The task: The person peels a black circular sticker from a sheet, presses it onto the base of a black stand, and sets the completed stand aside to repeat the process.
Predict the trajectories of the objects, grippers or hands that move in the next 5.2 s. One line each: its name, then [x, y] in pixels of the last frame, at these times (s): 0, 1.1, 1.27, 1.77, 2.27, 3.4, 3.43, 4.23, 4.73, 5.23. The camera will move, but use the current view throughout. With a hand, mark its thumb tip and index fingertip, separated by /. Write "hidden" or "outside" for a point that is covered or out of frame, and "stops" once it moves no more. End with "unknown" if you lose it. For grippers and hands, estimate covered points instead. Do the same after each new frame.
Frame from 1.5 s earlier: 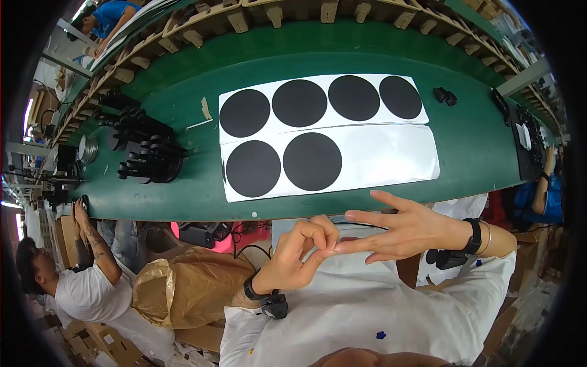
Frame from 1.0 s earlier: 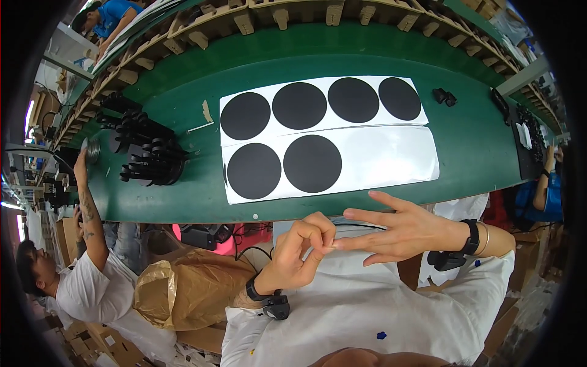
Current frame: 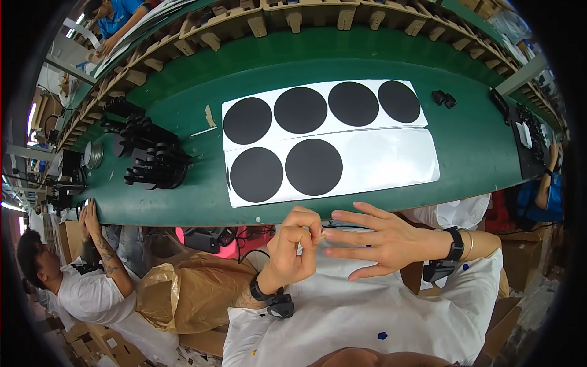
left hand: [321, 230]/[307, 243] [310, 227]/[304, 251] [313, 226]/[305, 249] [255, 241]/[247, 251] [232, 254]/[227, 250] [335, 254]/[333, 247] [336, 255]/[334, 249] [343, 253]/[335, 253] [346, 254]/[338, 253] [348, 263]/[341, 259]

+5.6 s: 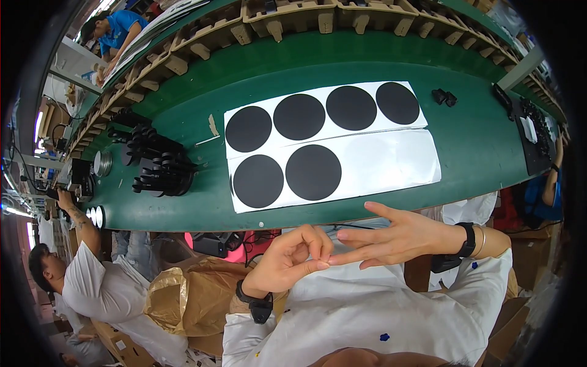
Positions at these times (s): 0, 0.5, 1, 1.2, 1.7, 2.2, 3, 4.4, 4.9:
left hand: [328, 266]/[315, 260] [326, 259]/[315, 253] [330, 264]/[313, 256] [330, 264]/[310, 257] [323, 260]/[305, 257] [326, 256]/[300, 255] [331, 257]/[313, 244] [330, 259]/[307, 250] [332, 261]/[311, 251]
right hand: [364, 266]/[334, 260] [372, 238]/[361, 235] [363, 264]/[336, 254] [362, 269]/[333, 255] [358, 281]/[330, 261] [361, 265]/[336, 248] [375, 230]/[358, 221] [367, 275]/[336, 255] [367, 276]/[336, 257]

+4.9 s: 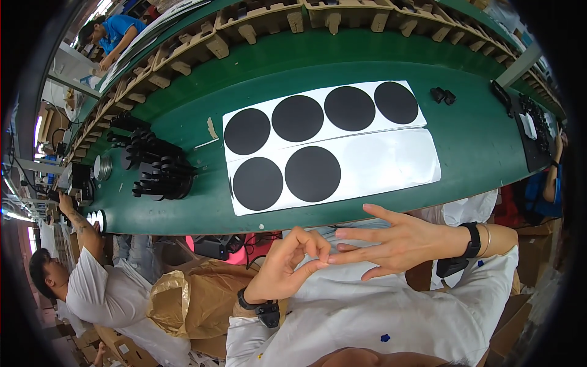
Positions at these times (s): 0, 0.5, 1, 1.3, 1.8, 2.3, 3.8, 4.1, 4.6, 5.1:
left hand: [330, 265]/[309, 255] [328, 259]/[306, 252] [330, 260]/[316, 254] [333, 259]/[308, 251] [331, 252]/[312, 241] [329, 241]/[310, 242] [341, 249]/[313, 270] [341, 246]/[308, 267] [343, 244]/[313, 266] [343, 242]/[315, 268]
right hand: [367, 279]/[334, 260] [369, 268]/[341, 250] [370, 270]/[341, 255] [371, 286]/[344, 258] [349, 260]/[357, 247] [340, 245]/[359, 237] [362, 259]/[372, 269] [359, 254]/[370, 267] [367, 259]/[375, 263] [366, 260]/[373, 262]

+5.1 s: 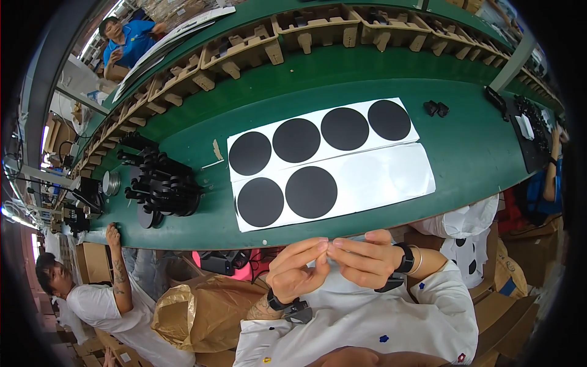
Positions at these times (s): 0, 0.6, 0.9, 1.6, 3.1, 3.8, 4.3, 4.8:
left hand: [324, 249]/[302, 271] [324, 254]/[294, 266] [327, 254]/[299, 271] [327, 253]/[321, 252] [333, 252]/[310, 265] [334, 253]/[311, 271] [335, 251]/[308, 268] [340, 248]/[313, 268]
right hand: [345, 264]/[353, 267] [350, 264]/[358, 270] [352, 265]/[361, 271] [351, 267]/[361, 271] [360, 261]/[370, 270] [356, 266]/[366, 270] [361, 260]/[372, 269] [364, 261]/[375, 267]

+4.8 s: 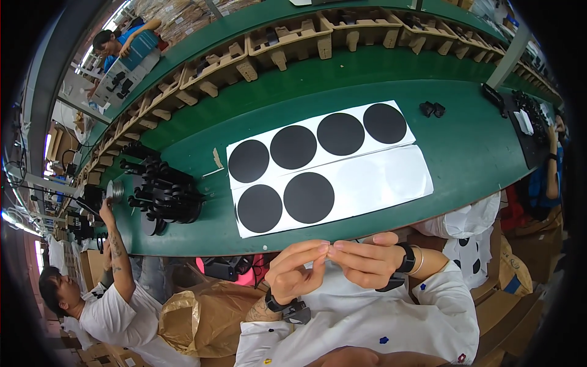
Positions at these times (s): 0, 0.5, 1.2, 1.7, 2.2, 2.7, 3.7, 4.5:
left hand: [325, 252]/[299, 270] [324, 252]/[299, 274] [328, 254]/[300, 268] [333, 248]/[310, 269] [327, 235]/[314, 230] [328, 230]/[318, 224] [331, 228]/[310, 227] [278, 260]/[272, 247]
right hand: [349, 264]/[360, 270] [348, 263]/[358, 268] [357, 262]/[367, 270] [355, 259]/[365, 266] [341, 238]/[355, 248] [340, 231]/[358, 242] [349, 237]/[360, 245] [386, 118]/[376, 113]

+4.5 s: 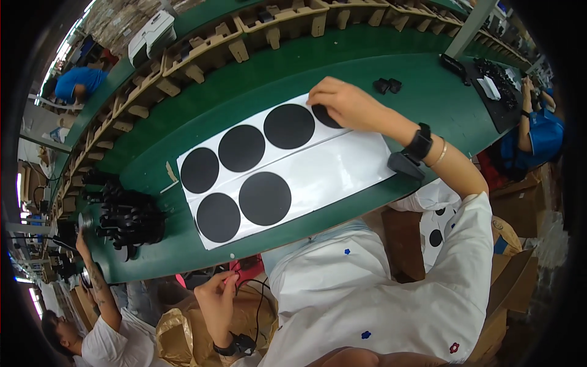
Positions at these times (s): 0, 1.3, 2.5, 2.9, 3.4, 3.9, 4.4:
black circular sticker: [328, 114] [457, 177] [196, 299] [208, 291] [273, 266] [295, 252] [305, 215]
black stand with round base: hidden hidden [147, 337] [154, 332] [221, 340] [283, 333] [319, 258]
left hand: [234, 283]/[226, 271] [169, 252]/[149, 224] [120, 348]/[117, 292] [127, 342]/[130, 282] outside/[184, 263] outside/[232, 256] [329, 289]/[289, 202]
right hand: [331, 107]/[317, 102] [457, 201]/[463, 196] [182, 345]/[193, 346] [198, 336]/[207, 334] [304, 305]/[320, 298] [352, 234]/[387, 221] [370, 244]/[363, 242]

